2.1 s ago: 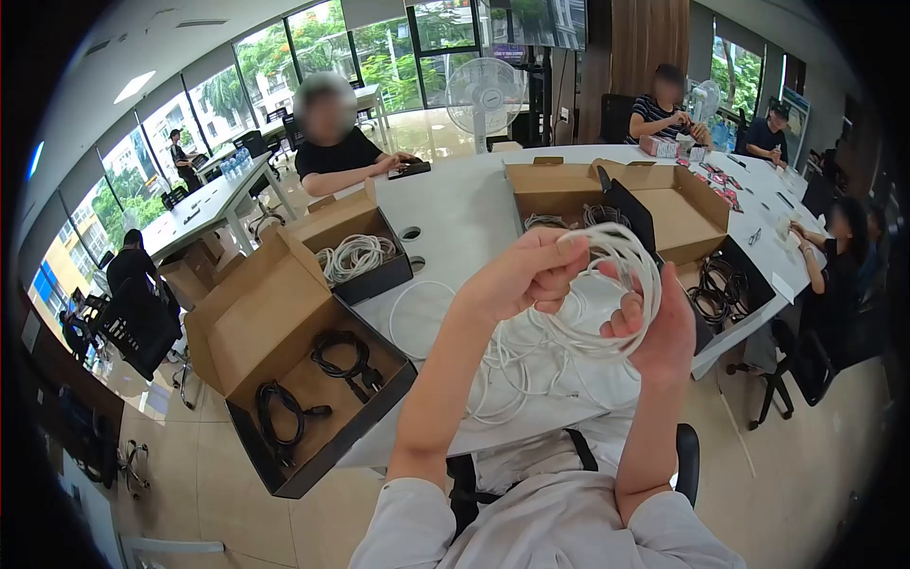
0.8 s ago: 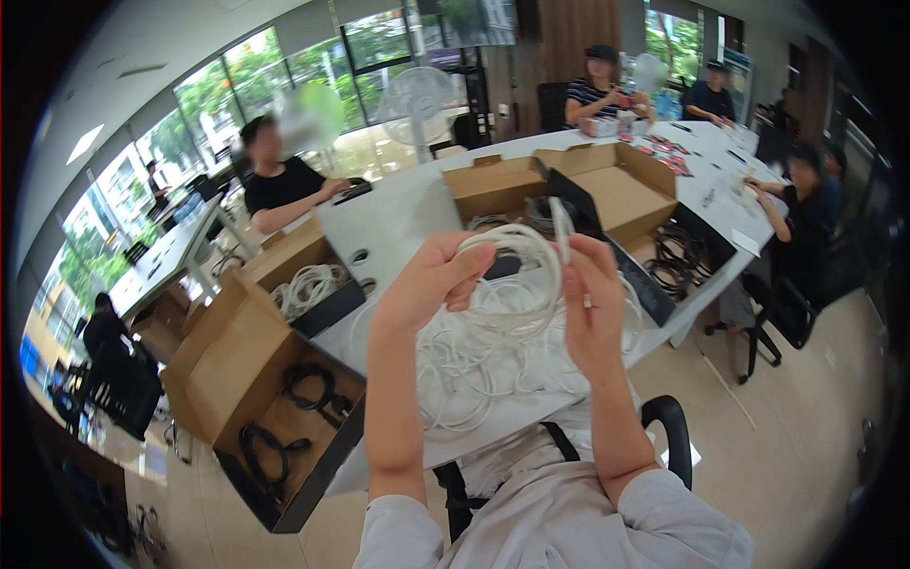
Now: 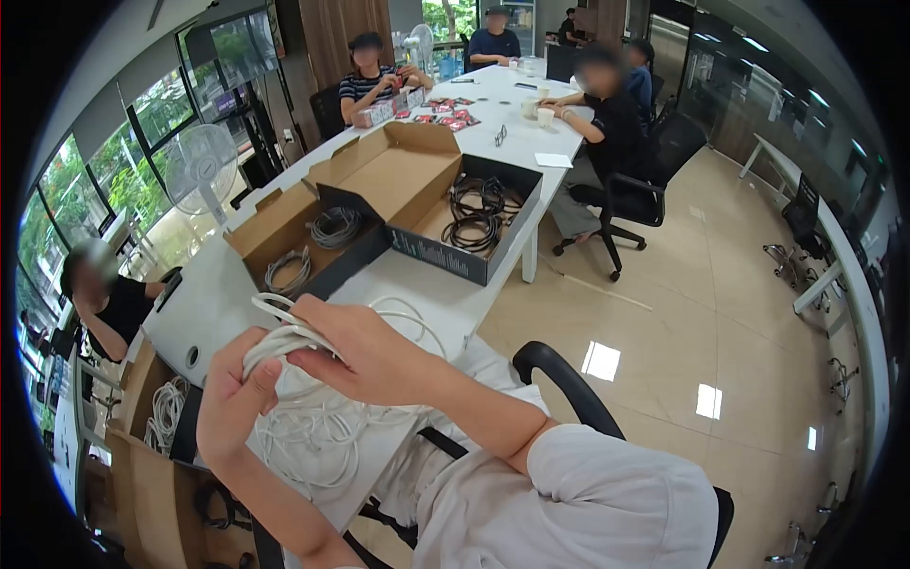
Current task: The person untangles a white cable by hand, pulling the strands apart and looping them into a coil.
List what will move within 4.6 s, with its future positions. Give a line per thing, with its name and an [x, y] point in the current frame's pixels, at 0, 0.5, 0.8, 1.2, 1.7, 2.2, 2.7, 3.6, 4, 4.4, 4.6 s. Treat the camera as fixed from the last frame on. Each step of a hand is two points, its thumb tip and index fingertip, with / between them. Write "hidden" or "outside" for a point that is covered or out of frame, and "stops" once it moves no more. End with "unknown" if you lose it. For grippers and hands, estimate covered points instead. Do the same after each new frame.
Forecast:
white cable: [289, 346] [292, 337] [286, 348] [280, 349] [283, 364] [300, 347] [256, 333] [206, 352] [169, 379] [162, 387] [165, 388]
left hand: [276, 362]/[288, 353] [289, 345]/[263, 289] [291, 368]/[265, 272] [286, 325]/[244, 329] [292, 333]/[283, 326] [244, 366]/[286, 336] [187, 301]/[210, 338] [115, 331]/[141, 352] [72, 401]/[98, 408] [74, 468]/[91, 464] unknown
right hand: [300, 360]/[294, 328] [313, 346]/[300, 312] [313, 366]/[296, 330] [316, 370]/[292, 325] [313, 374]/[283, 339] [312, 330]/[302, 300] [301, 337]/[303, 252] [307, 371]/[272, 329] [310, 317]/[297, 279] [330, 268]/[338, 226] [330, 265]/[343, 223]

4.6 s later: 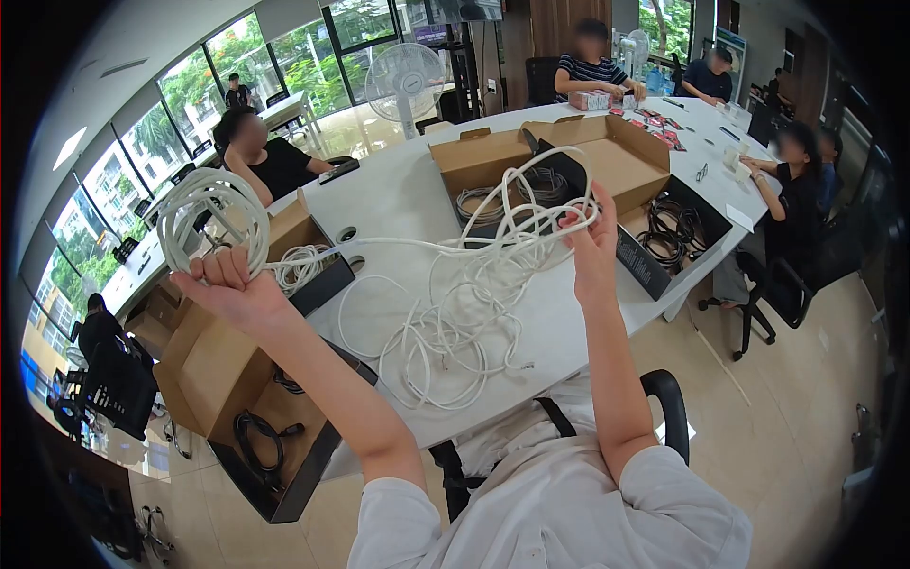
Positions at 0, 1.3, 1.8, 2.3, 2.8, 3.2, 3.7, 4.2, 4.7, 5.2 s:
white cable: [363, 239] [358, 238] [330, 226] [353, 218] [425, 197] [380, 212] [450, 207] [414, 218] [368, 221] [402, 212]
left hand: [171, 274]/[202, 274] [193, 245]/[222, 249] [236, 217]/[263, 223] [252, 210]/[283, 224] [329, 179]/[357, 207] [255, 197]/[289, 214] [368, 189]/[386, 225] [327, 173]/[349, 212] [253, 199]/[297, 223] [265, 197]/[313, 226]
right hand: [569, 214]/[590, 185] [578, 198]/[568, 207] [564, 219]/[563, 206] [475, 274]/[465, 288] [475, 232]/[470, 235] [515, 255]/[511, 263] [557, 183]/[556, 208] [525, 231]/[530, 251] [513, 277]/[525, 280] [522, 230]/[526, 254]

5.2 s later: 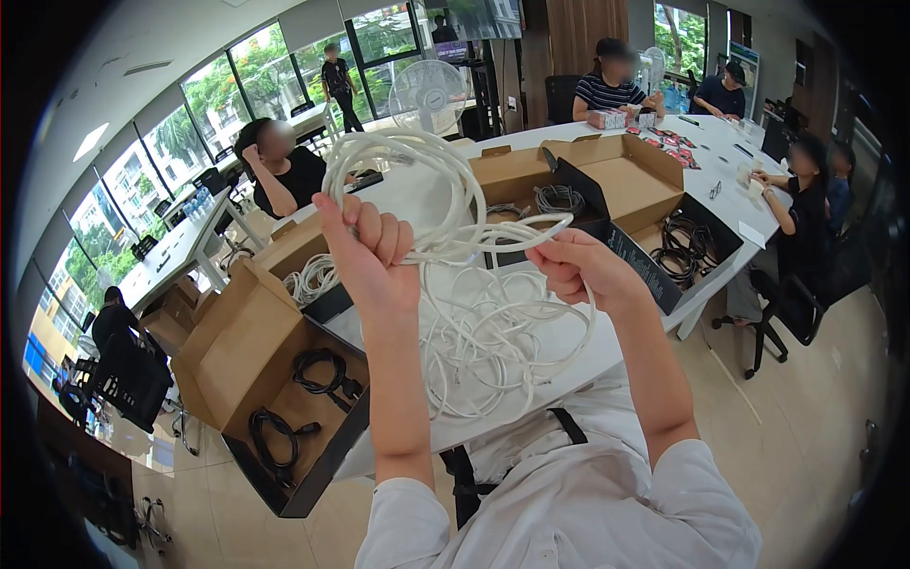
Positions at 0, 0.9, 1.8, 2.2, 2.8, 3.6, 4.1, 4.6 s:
white cable: [434, 220] [522, 223] [540, 218] [556, 228] [556, 231] [494, 197] [473, 242] [482, 230]
left hand: [309, 199]/[352, 228] [480, 233]/[473, 248] [566, 270]/[532, 266] [604, 303]/[583, 287] [603, 312]/[573, 301] [541, 230]/[517, 236] [538, 217]/[513, 226] [537, 237]/[527, 226]
right hand: [541, 241]/[545, 263] [567, 180]/[545, 187] [579, 178]/[563, 181] [576, 152]/[549, 150] [569, 148]/[543, 152] [539, 196]/[531, 168] [451, 308]/[437, 272] [538, 249]/[522, 203]

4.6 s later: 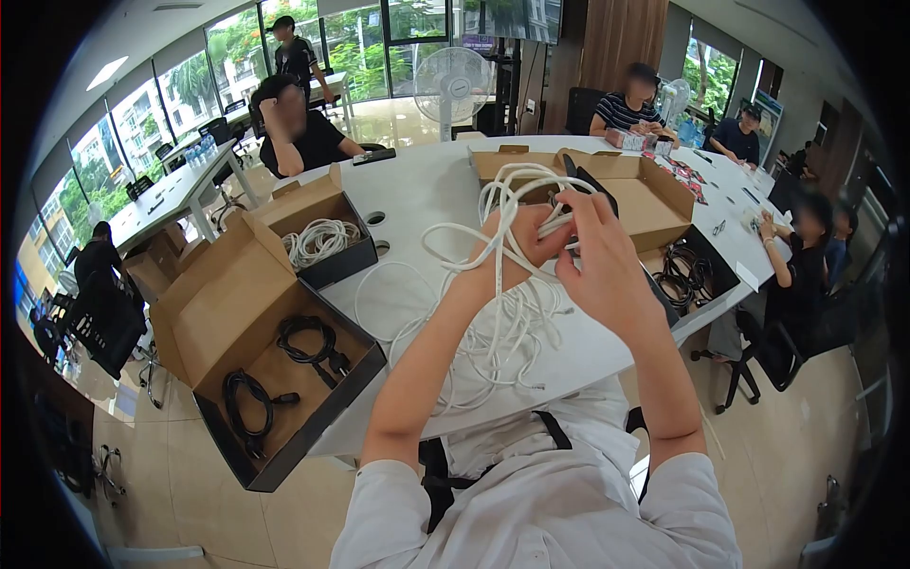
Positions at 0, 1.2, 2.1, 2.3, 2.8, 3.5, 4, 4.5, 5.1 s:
white cable: [515, 220] [572, 206] [713, 211] [682, 205] [602, 250] [575, 241] [577, 239] [525, 202] [584, 238]
left hand: [565, 239]/[555, 226] [537, 187]/[539, 169] [396, 213]/[399, 209] [371, 215]/[361, 203] [605, 251]/[568, 171] [537, 195]/[533, 220] [550, 191]/[567, 203] [464, 155]/[490, 159] [539, 186]/[556, 202]
right hand: [570, 250]/[565, 202] [617, 182]/[604, 183] [731, 206]/[725, 201] [705, 181]/[694, 177] [615, 222]/[599, 204] [598, 216]/[589, 209] [607, 189]/[588, 194] [660, 174]/[610, 204] [640, 221]/[600, 201]

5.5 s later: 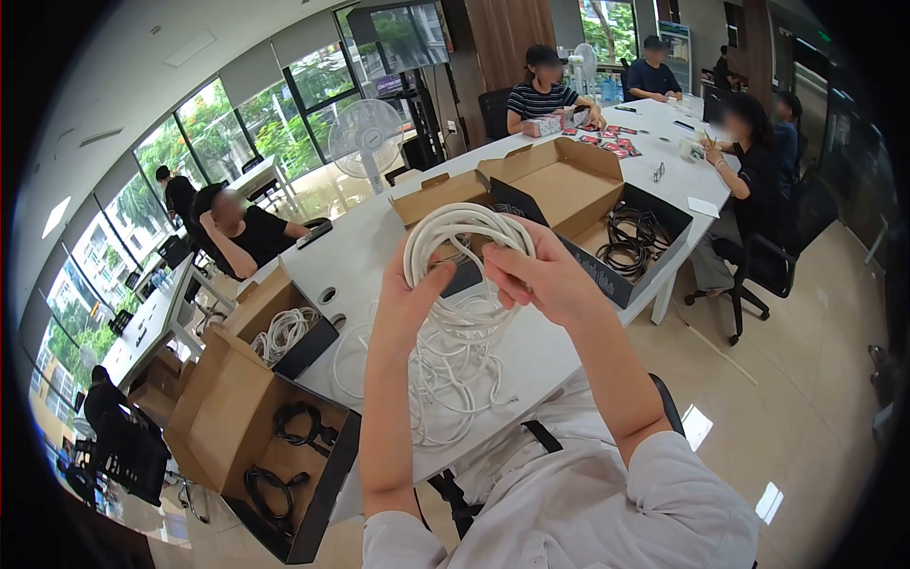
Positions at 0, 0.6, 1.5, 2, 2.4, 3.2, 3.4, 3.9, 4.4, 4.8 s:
white cable: [466, 267] [470, 271] [325, 263] [422, 277] [463, 297] [435, 272] [447, 274] [480, 303] [481, 298] [479, 305]
left hand: [448, 262]/[442, 231] [452, 261]/[454, 254] [264, 268]/[295, 278] [352, 246]/[371, 280] [429, 271]/[433, 291] [392, 253]/[390, 286] [403, 262]/[405, 285] [478, 299]/[475, 297] [480, 306]/[479, 303] [486, 323]/[482, 308]
right hand: [489, 250]/[474, 242] [483, 241]/[476, 237] [434, 354]/[440, 363] [521, 255]/[502, 264] [530, 276]/[533, 257] [570, 247]/[573, 230] [569, 240]/[560, 226] [540, 260]/[522, 255] [492, 310]/[511, 257] [512, 323]/[511, 278]

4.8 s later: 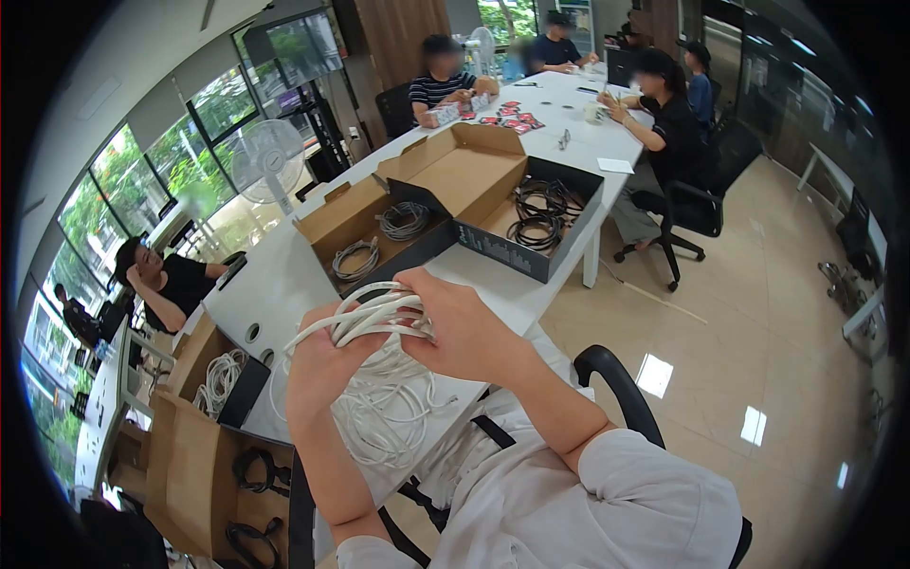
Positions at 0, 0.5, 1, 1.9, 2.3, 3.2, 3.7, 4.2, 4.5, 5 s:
white cable: [373, 320] [435, 305] [449, 320] [422, 328] [453, 303] [338, 241] [306, 246] [251, 260] [225, 269] [195, 289]
left hand: [384, 337]/[378, 322] [365, 282]/[421, 306] [395, 278]/[449, 289] [437, 335]/[416, 280] [456, 325]/[453, 289] [288, 247]/[295, 277] [253, 254]/[278, 286] [197, 271]/[220, 287] [181, 282]/[199, 297] [157, 315]/[175, 327]
right hand: [411, 331]/[397, 285] [443, 291]/[437, 258] [452, 286]/[436, 269] [449, 315]/[435, 297] [482, 292]/[468, 268] [391, 272]/[401, 243] [385, 324]/[384, 296] [421, 280]/[432, 280] [430, 260]/[433, 264] [593, 205]/[570, 208]

